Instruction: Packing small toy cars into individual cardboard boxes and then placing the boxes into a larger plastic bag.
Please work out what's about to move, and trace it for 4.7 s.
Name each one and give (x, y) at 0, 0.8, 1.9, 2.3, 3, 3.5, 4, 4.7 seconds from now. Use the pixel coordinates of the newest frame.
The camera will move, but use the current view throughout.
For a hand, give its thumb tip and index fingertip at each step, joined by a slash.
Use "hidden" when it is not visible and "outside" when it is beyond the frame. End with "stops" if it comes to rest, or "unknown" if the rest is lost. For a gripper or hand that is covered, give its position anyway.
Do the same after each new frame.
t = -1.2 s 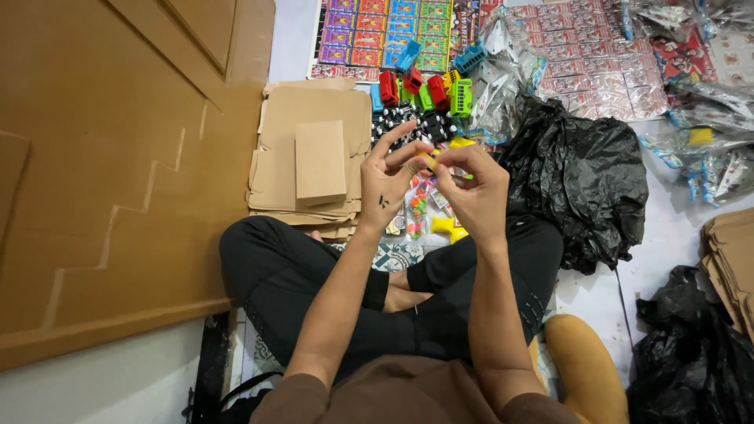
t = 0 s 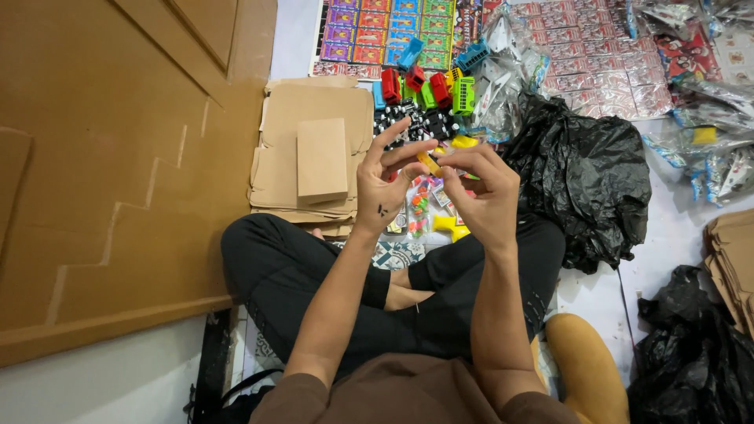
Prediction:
small roll of yellowish tape: (429, 163) (430, 169) (439, 157) (446, 153) (450, 164) (446, 164) (447, 168) (436, 166)
left hand: (429, 169)/(407, 122) (439, 173)/(424, 128) (431, 160)/(426, 140) (436, 167)/(433, 159) (443, 173)/(449, 143) (425, 169)/(442, 143) (431, 170)/(446, 150) (423, 168)/(438, 149)
right hand: (445, 167)/(442, 160) (441, 176)/(444, 172) (457, 159)/(457, 144) (443, 166)/(456, 137) (453, 176)/(460, 164) (456, 172)/(461, 162) (461, 174)/(464, 168) (450, 171)/(454, 167)

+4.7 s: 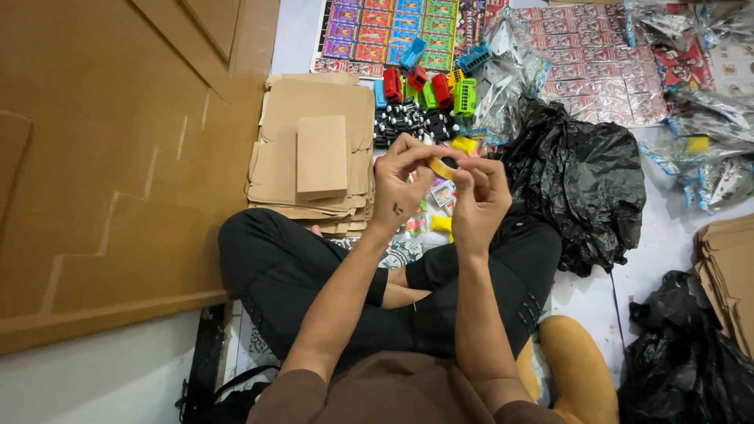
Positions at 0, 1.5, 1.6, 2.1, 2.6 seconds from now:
right hand: (459, 171)/(462, 168) (448, 166)/(447, 149) (443, 168)/(445, 155) (438, 175)/(438, 164) (439, 175)/(437, 170)

